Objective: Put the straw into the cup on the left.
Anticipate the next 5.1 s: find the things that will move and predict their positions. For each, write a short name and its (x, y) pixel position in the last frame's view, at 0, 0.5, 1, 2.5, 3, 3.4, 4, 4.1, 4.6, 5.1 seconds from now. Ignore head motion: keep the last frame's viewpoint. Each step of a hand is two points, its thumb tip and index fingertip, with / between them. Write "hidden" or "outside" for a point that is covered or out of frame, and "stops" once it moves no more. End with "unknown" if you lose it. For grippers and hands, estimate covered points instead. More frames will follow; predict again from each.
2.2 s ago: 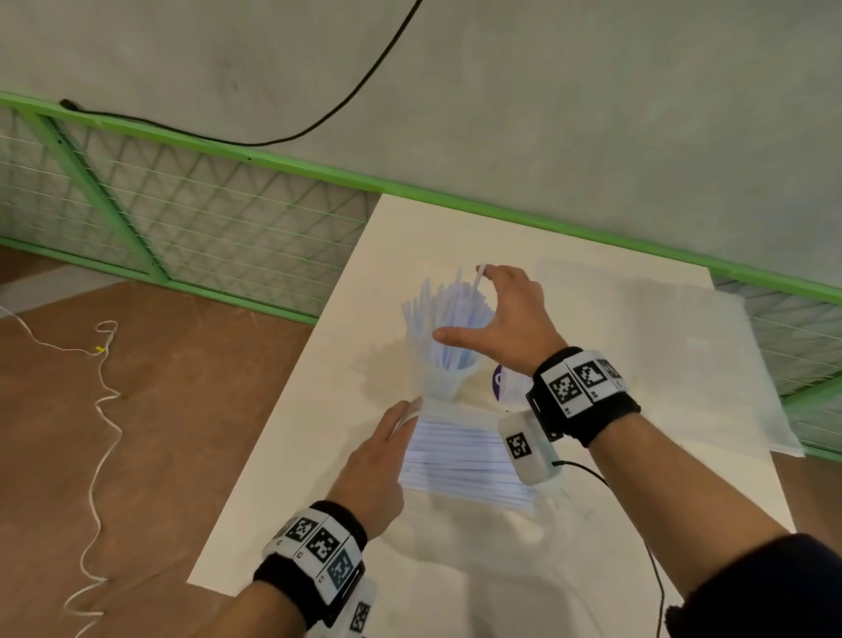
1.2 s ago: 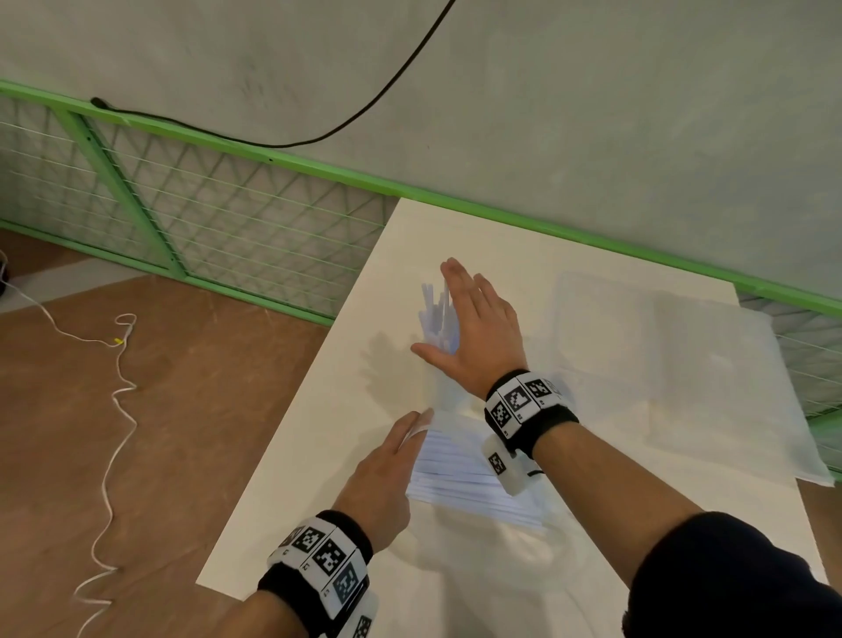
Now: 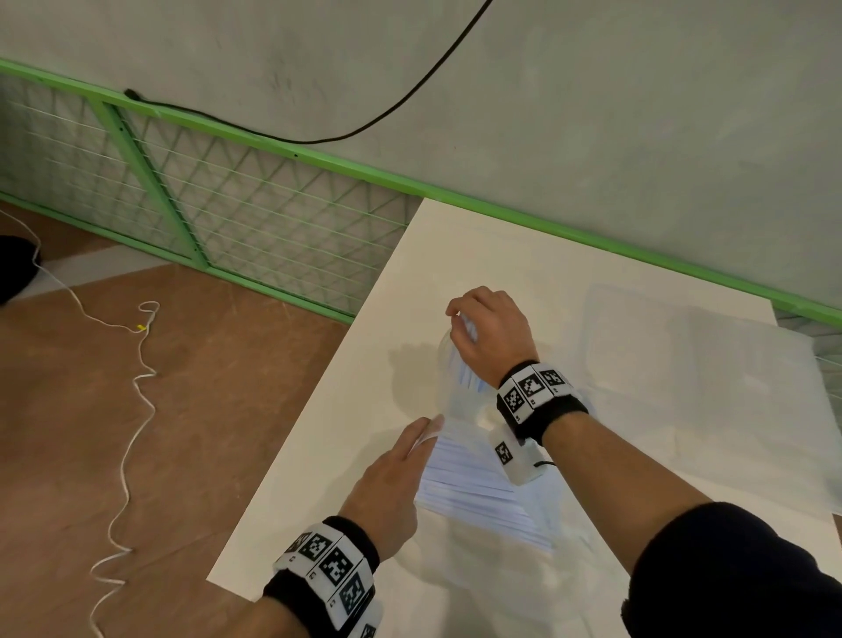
bunch of wrapped straws: hidden hidden hidden hidden hidden hidden (519, 502) (552, 526) (617, 343) hidden
left hand: (398, 492)/(441, 413) (400, 490)/(441, 411) (399, 488)/(443, 408) (436, 501)/(478, 424) (429, 512)/(475, 436) (419, 513)/(468, 433) (412, 506)/(459, 426) (413, 504)/(458, 425) (413, 502)/(457, 422) (407, 494)/(452, 417)
right hand: (458, 321)/(451, 316) (458, 321)/(465, 321) (460, 317)/(463, 318) (489, 555)/(474, 519) (482, 544)/(474, 526) (481, 539)/(479, 526) (489, 498)/(509, 529) (498, 509)/(508, 515) (569, 334)/(572, 349) (494, 315)/(530, 267)

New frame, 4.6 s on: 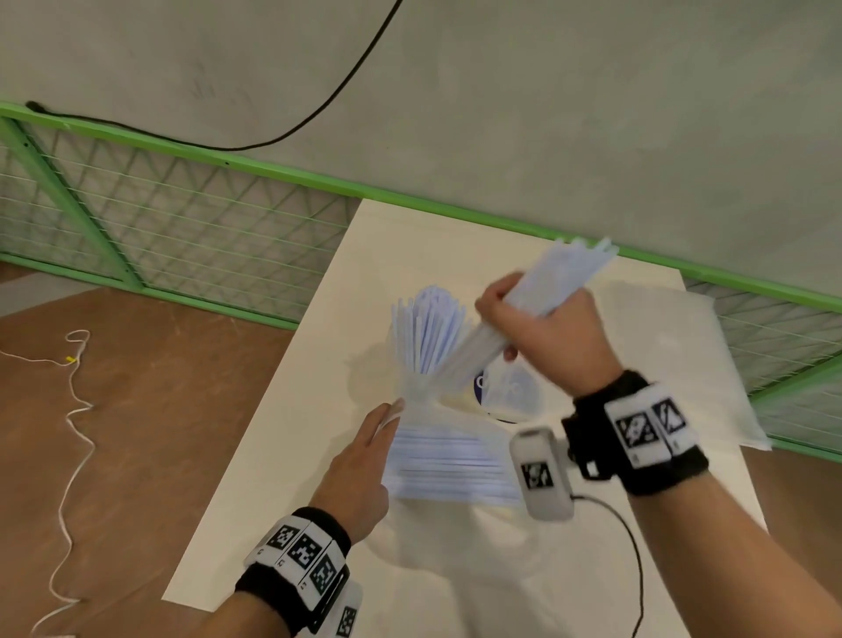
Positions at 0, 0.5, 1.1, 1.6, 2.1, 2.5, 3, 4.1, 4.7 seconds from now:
bunch of wrapped straws: hidden hidden hidden hidden hidden hidden (457, 502) (488, 422) hidden
left hand: (368, 484)/(404, 403) (362, 478)/(399, 399) (365, 478)/(405, 400) (371, 482)/(404, 403) (382, 491)/(420, 416) (375, 498)/(412, 415) (372, 494)/(411, 411) (370, 493)/(409, 411) (364, 490)/(403, 410)
right hand: (486, 303)/(490, 315) (426, 297)/(456, 250) (394, 301)/(392, 251) (423, 448)/(405, 458) (447, 540)/(437, 513) (448, 496)/(437, 480) (429, 504)/(432, 476) (461, 420)/(472, 433) (420, 303)/(434, 266)

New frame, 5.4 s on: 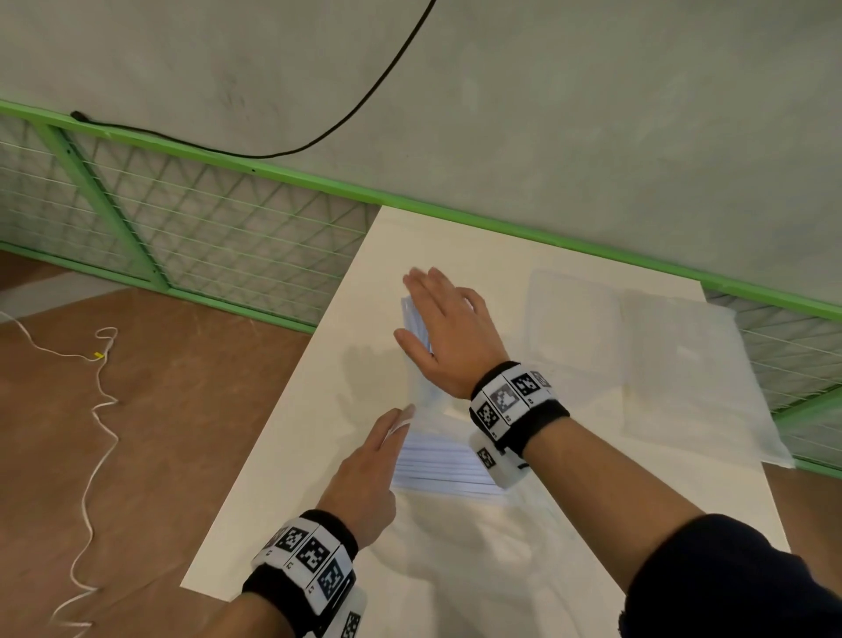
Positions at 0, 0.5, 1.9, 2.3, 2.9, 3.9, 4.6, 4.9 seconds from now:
bunch of wrapped straws: hidden hidden hidden (463, 512) (496, 507) (485, 295) hidden hidden
right hand: (401, 329)/(408, 284) (403, 360)/(400, 319) (457, 500)/(448, 488) (442, 514)/(444, 493) (464, 504)/(476, 526) (451, 305)/(460, 311) (435, 338)/(446, 288) (408, 352)/(415, 312)

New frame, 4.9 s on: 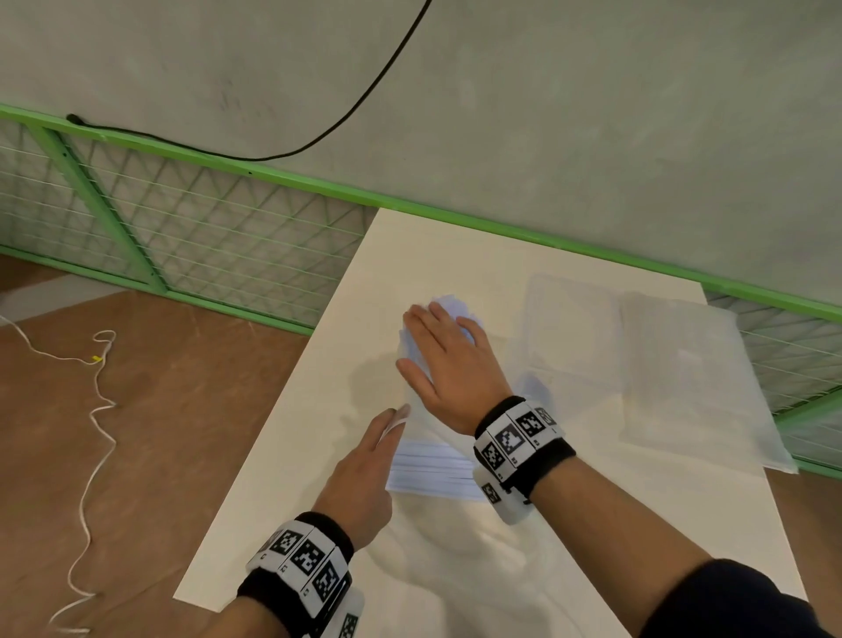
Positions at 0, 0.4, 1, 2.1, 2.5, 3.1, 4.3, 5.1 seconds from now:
bunch of wrapped straws: hidden hidden hidden (461, 509) (450, 511) (504, 500) hidden hidden
left hand: (371, 488)/(410, 407) (377, 488)/(417, 410) (388, 499)/(432, 423) (377, 509)/(422, 425) (374, 508)/(416, 423) (376, 503)/(417, 419) (370, 496)/(413, 416) (369, 495)/(411, 414)
right hand: (404, 359)/(412, 318) (436, 340)/(447, 295) (474, 553)/(450, 497) (454, 507)/(445, 485) (441, 515)/(447, 486) (474, 502)/(504, 526) (446, 313)/(456, 277) (438, 325)/(436, 282)

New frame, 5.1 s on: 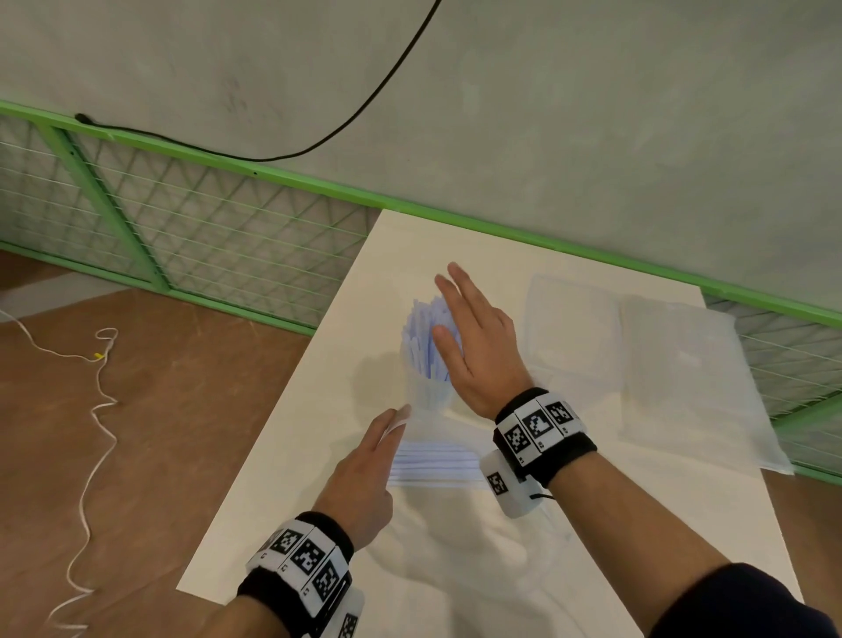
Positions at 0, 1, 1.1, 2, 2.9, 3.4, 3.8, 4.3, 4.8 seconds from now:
bunch of wrapped straws: hidden hidden hidden hidden (449, 504) (446, 506) (493, 479) (501, 487) (501, 318)
left hand: (371, 489)/(413, 410) (374, 494)/(418, 415) (379, 495)/(417, 413) (382, 495)/(420, 413) (377, 491)/(416, 408) (376, 493)/(413, 408) (370, 492)/(409, 409) (378, 486)/(416, 404) (383, 477)/(426, 405)
right hand: (441, 322)/(439, 280) (438, 336)/(447, 292) (455, 342)/(442, 314) (464, 562)/(446, 522) (449, 498)/(438, 480) (442, 501)/(442, 478) (462, 471)/(477, 495) (478, 491)/(496, 513) (472, 318)/(478, 328)

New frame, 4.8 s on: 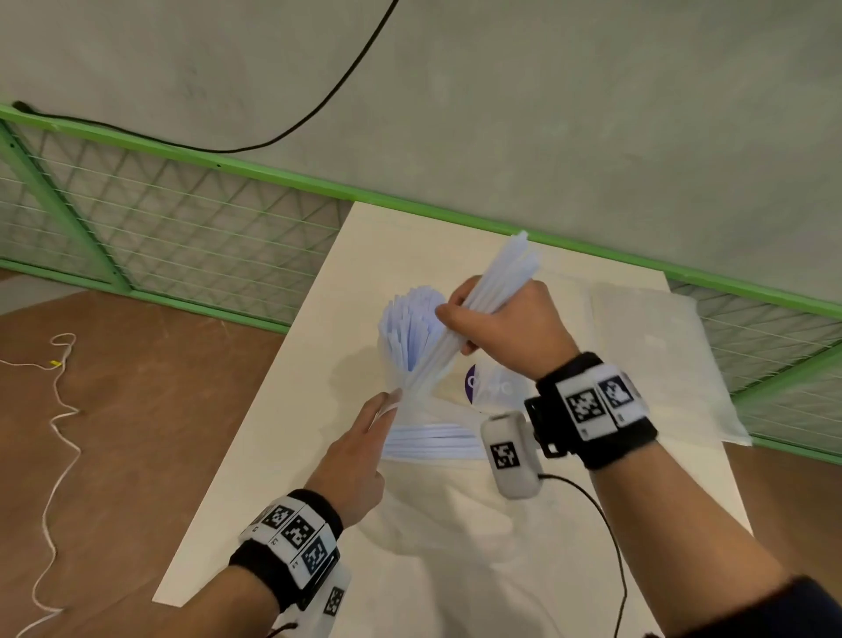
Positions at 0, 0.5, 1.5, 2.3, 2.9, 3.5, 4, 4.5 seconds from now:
bunch of wrapped straws: (433, 442) (433, 442) (433, 442) (433, 442) (433, 442) (439, 461) (439, 472) (451, 446)
left hand: (365, 472)/(405, 398) (358, 462)/(397, 388) (362, 479)/(389, 396) (368, 482)/(392, 400) (372, 492)/(409, 405) (365, 488)/(401, 401) (368, 486)/(401, 401) (357, 480)/(390, 394)
right hand: (448, 308)/(454, 318) (402, 330)/(412, 285) (394, 340)/(391, 287) (429, 413)/(405, 410) (434, 468)/(414, 425) (426, 475)/(415, 449) (414, 475)/(411, 456) (427, 458)/(452, 476)

